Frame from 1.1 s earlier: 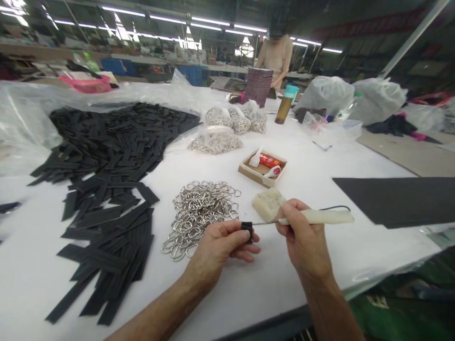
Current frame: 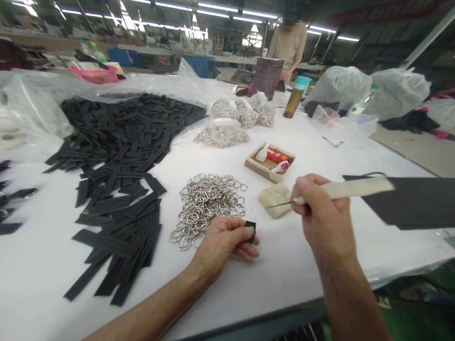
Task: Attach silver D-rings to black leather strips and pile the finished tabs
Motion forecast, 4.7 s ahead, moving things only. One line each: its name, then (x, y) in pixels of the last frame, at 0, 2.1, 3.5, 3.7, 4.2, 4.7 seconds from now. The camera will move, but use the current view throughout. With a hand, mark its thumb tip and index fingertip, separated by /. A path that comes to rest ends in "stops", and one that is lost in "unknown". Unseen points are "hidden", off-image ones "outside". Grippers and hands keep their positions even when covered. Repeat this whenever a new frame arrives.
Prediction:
white-handled metal applicator tool: (337, 190) (267, 302) (258, 238) (250, 238) (243, 234) (236, 274)
silver D-ring: hidden hidden (235, 217) (230, 224) (229, 230) (217, 225)
left hand: (258, 231)/(260, 243) (96, 271)/(131, 257) (225, 236)/(232, 235) (225, 239)/(235, 242) (227, 239)/(235, 215) (222, 232)/(223, 225)
right hand: (296, 180)/(302, 202) (244, 289)/(239, 274) (244, 219)/(243, 220) (240, 221)/(237, 225) (239, 222)/(235, 226) (234, 250)/(222, 260)

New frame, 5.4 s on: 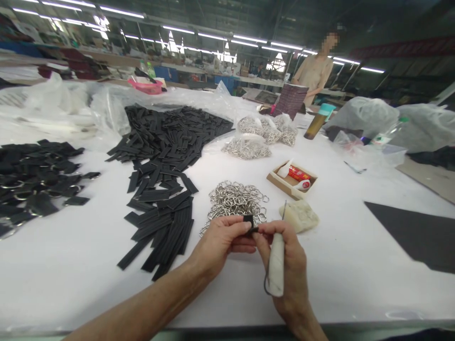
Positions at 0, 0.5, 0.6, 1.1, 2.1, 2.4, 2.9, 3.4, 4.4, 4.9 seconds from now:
white-handled metal applicator tool: (277, 258) (276, 242) (276, 241) (279, 239) (284, 240) (285, 242) (283, 243) (279, 243) (277, 245) (342, 256)
left hand: (256, 225)/(254, 228) (258, 228)/(264, 227) (257, 227)/(262, 229) (256, 226)/(260, 229) (260, 235)/(265, 235) (260, 234)/(263, 234) (260, 232)/(263, 236) (259, 232)/(261, 236) (257, 230)/(259, 235) (258, 230)/(257, 234)
right hand: (260, 236)/(262, 233) (258, 229)/(265, 227) (258, 229)/(266, 227) (260, 225)/(265, 221) (261, 227)/(270, 228) (263, 228)/(269, 229) (261, 227)/(267, 228) (260, 227)/(266, 228) (259, 228)/(265, 229) (311, 237)/(307, 225)

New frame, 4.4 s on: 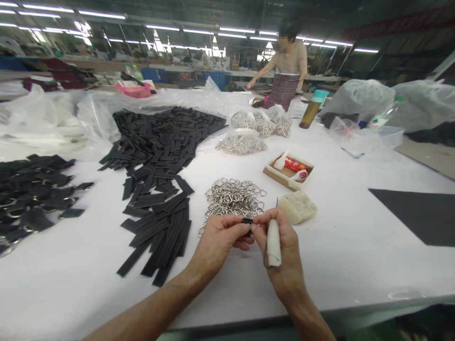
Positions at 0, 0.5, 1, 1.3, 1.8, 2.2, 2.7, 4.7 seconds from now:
white-handled metal applicator tool: (273, 239) (338, 244) (356, 205) (348, 207) (340, 206) (356, 211) (338, 211) hidden
black leather strip: (247, 224) (248, 226) (272, 225) (279, 225) (279, 225) (279, 226) (281, 227) (190, 241)
left hand: (253, 226)/(255, 231) (254, 226)/(253, 230) (279, 224)/(277, 229) (286, 225)/(285, 229) (287, 225)/(286, 231) (286, 226)/(286, 231) (288, 229)/(290, 233) (196, 239)/(196, 240)
right hand: (254, 224)/(260, 224) (306, 228)/(302, 216) (326, 191)/(324, 206) (321, 194)/(326, 209) (314, 196)/(320, 210) (324, 199)/(329, 214) (305, 204)/(313, 218) unknown

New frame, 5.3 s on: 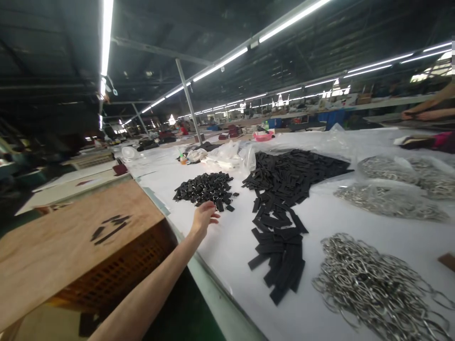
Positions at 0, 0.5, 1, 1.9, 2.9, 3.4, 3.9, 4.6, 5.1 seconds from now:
white-handled metal applicator tool: hidden outside outside (335, 324) outside outside outside outside outside
black leather strip: hidden hidden hidden hidden (395, 311) (411, 325) outside (421, 335) (413, 309)
silver D-ring: hidden hidden hidden hidden (448, 327) (437, 318) outside (441, 327) (415, 305)
left hand: (218, 202)/(219, 202) (312, 271)/(319, 273) (344, 290)/(358, 287) (296, 263)/(293, 266) (409, 322)/(418, 334) (417, 332)/outside outside (434, 338)/(433, 322) (422, 314)/(411, 294)

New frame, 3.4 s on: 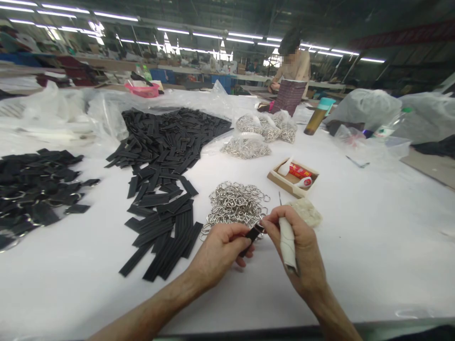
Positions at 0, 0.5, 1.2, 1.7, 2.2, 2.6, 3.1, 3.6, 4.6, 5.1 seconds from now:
white-handled metal applicator tool: (287, 239) (301, 231) (292, 239) (291, 281) (292, 274) (281, 261) (286, 240) (282, 236) (292, 239) (287, 241)
black leather strip: (250, 239) (256, 246) (254, 242) (250, 229) (265, 227) (256, 217) (258, 218) (256, 219) (262, 222) (258, 223)
silver D-ring: (259, 226) (270, 227) (260, 231) (251, 225) (266, 222) (260, 225) hidden hidden hidden hidden
left hand: (252, 242)/(260, 247) (262, 249)/(267, 244) (258, 240)/(259, 228) (253, 229)/(250, 218) (262, 224)/(262, 218) (265, 220)/(258, 220) (266, 225)/(263, 220) (263, 223)/(261, 223) (267, 228)/(272, 227) (265, 228)/(269, 232)
right hand: (267, 221)/(269, 226) (277, 219)/(283, 225) (275, 224)/(276, 230) (277, 255)/(269, 260) (282, 249)/(271, 254) (270, 236)/(266, 240) (267, 224)/(272, 225) (265, 226)/(270, 224) (272, 226)/(277, 224) (266, 223)/(272, 224)

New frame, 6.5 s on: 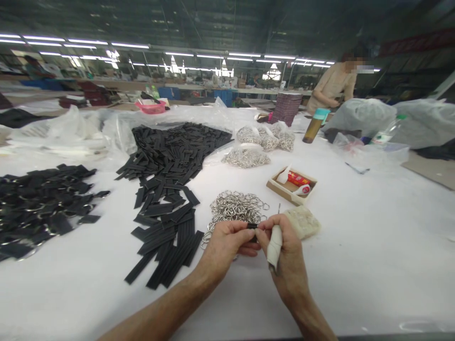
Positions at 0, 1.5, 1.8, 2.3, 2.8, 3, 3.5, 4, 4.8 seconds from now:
white-handled metal applicator tool: (275, 242) (355, 229) (354, 225) (345, 224) (361, 234) (339, 233) (323, 233) (313, 224) (335, 278)
black leather strip: (252, 229) (256, 235) (260, 236) (262, 237) (261, 239) (262, 238) (264, 242) (264, 247) (259, 243)
left hand: (261, 233)/(259, 239) (264, 234)/(265, 241) (266, 235)/(267, 241) (269, 238)/(269, 244) (267, 239)/(269, 245) (267, 239)/(270, 243) (269, 244)/(274, 249) (270, 247)/(272, 257) (265, 242)/(267, 252)
right hand: (259, 228)/(264, 231) (322, 214)/(331, 223) (324, 210)/(332, 226) (317, 212)/(327, 226) (328, 217)/(337, 236) (305, 218)/(314, 238) (290, 221)/(299, 240) (284, 217)/(296, 234) (297, 246)/(305, 245)

